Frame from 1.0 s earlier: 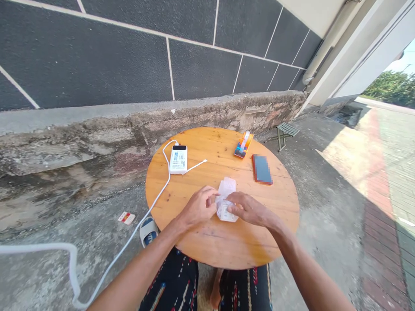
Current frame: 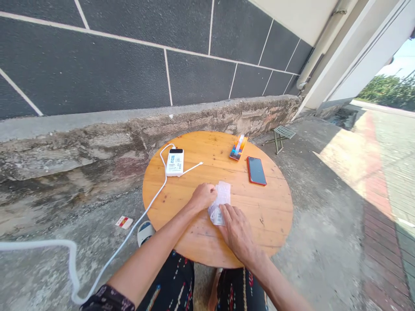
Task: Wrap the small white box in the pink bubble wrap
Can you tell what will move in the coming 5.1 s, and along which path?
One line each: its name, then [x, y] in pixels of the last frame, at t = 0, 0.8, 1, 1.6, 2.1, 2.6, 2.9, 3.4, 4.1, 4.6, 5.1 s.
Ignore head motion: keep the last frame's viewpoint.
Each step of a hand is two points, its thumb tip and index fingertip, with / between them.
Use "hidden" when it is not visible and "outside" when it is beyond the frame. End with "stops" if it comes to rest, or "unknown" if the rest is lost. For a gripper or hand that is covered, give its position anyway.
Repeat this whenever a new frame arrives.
small white box with red logo: [217, 214] [218, 209] [218, 207] [220, 199] [222, 200] [219, 206] [219, 205] [219, 210] stops
left hand: [215, 193]/[215, 199] [216, 196]/[213, 196] [216, 196]/[210, 195] [210, 190]/[207, 192] [217, 195]/[219, 196] [214, 200]/[217, 201] [215, 200]/[217, 204] [216, 209]/[218, 203] stops
right hand: [222, 222]/[218, 209] [221, 219]/[221, 207] [222, 214]/[220, 206] [219, 200]/[222, 199] [222, 205]/[222, 187] [223, 216]/[221, 206] [224, 216]/[221, 200] [225, 217]/[223, 199] [220, 195]/[222, 198] stops

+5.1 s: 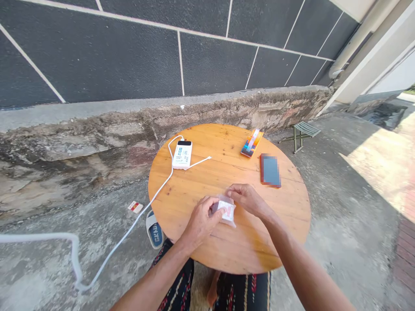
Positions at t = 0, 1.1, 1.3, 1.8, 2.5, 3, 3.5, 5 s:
pink bubble wrap sheet: [225, 210] [221, 212] [223, 212] [224, 215] [226, 208] [226, 201] [226, 202] [229, 204]
small white box with red logo: [224, 211] [221, 212] [223, 212] [224, 215] [226, 208] [226, 201] [226, 202] [229, 204]
left hand: [221, 210]/[223, 204] [218, 208]/[223, 203] [218, 208]/[222, 201] [214, 219]/[213, 196] [212, 214]/[220, 185] [216, 206]/[221, 183] [214, 180]/[222, 176] [218, 183]/[224, 179]
right hand: [228, 193]/[227, 199] [231, 218]/[223, 206] [234, 228]/[224, 214] [235, 237]/[246, 206] [231, 222]/[243, 196] [232, 212]/[238, 195] [249, 195]/[246, 181] [250, 189]/[242, 176]

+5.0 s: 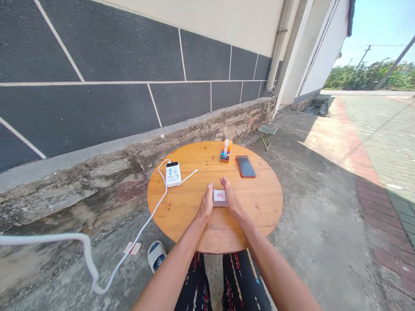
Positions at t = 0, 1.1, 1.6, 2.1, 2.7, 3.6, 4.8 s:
left hand: [207, 183]/[212, 181] [211, 201]/[213, 192] [214, 203]/[219, 192] [214, 203]/[217, 191] [214, 204]/[215, 195] [214, 200]/[213, 194] [212, 205]/[213, 198]
right hand: [230, 180]/[224, 174] [231, 203]/[226, 195] [232, 201]/[222, 193] [232, 197]/[222, 192] [236, 198]/[229, 192] [224, 195]/[221, 194] [223, 183]/[222, 186]

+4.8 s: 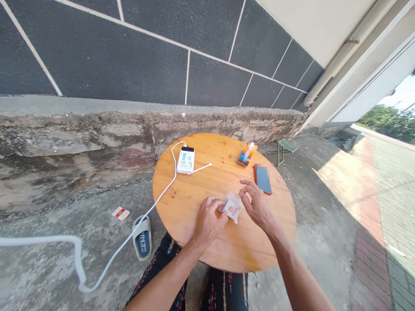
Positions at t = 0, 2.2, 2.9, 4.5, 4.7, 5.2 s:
pink bubble wrap sheet: [231, 208] [233, 207] [238, 204] [236, 217] stops
left hand: [223, 213]/[227, 206] [231, 186]/[230, 188] [233, 183]/[227, 187] [223, 241]/[211, 245] [222, 233]/[220, 236] [224, 235]/[223, 224]
right hand: [244, 194]/[241, 197] [240, 188]/[239, 188] [259, 195]/[257, 200] [263, 227]/[254, 230] [256, 223]/[252, 210] [254, 218]/[257, 215]

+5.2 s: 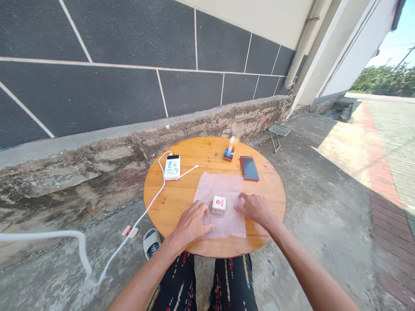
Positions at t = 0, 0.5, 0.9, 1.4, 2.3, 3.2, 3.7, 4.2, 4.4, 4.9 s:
pink bubble wrap sheet: [220, 206] [220, 208] [218, 209] [218, 207] [207, 207] [217, 204] stops
small white box with red logo: [219, 205] [219, 205] [218, 205] [240, 197] [264, 198] stops
left hand: [210, 225]/[208, 215] [220, 224]/[212, 200] [219, 226]/[214, 196] [219, 227]/[214, 195] unknown
right hand: [239, 204]/[243, 201] [240, 195]/[242, 191] [226, 208]/[224, 193] [243, 203]/[241, 191] [222, 223]/[216, 226] [230, 216]/[227, 191] [234, 214]/[231, 194] [234, 217]/[232, 195] [237, 211]/[234, 197] [230, 192]/[226, 183]

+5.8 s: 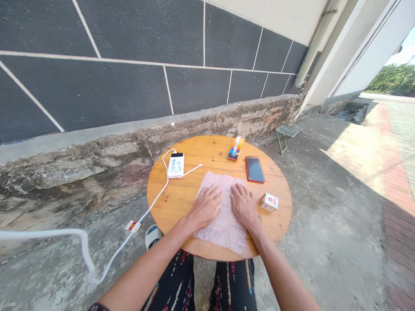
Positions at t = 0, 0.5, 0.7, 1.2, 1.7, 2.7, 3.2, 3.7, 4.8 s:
pink bubble wrap sheet: [221, 212] [222, 211] [220, 211] [220, 209] [219, 208] [212, 203] [215, 208] stops
small white box with red logo: [269, 203] [269, 203] [269, 203] [269, 203] [269, 203] [228, 198] [242, 199] [218, 202] [216, 202]
left hand: [218, 206]/[222, 194] [220, 211]/[225, 200] [211, 213]/[215, 201] [221, 211]/[225, 197] [220, 209]/[224, 197] [210, 223]/[211, 203] [241, 246]/[244, 223] [231, 248]/[233, 238] [216, 245]/[219, 238]
right hand: [234, 195]/[232, 187] [235, 195]/[233, 187] [233, 196]/[232, 187] [230, 202]/[228, 188] [255, 215]/[252, 205] [231, 203]/[226, 194] [240, 202]/[238, 189] [222, 206]/[215, 193] [220, 207]/[214, 194]

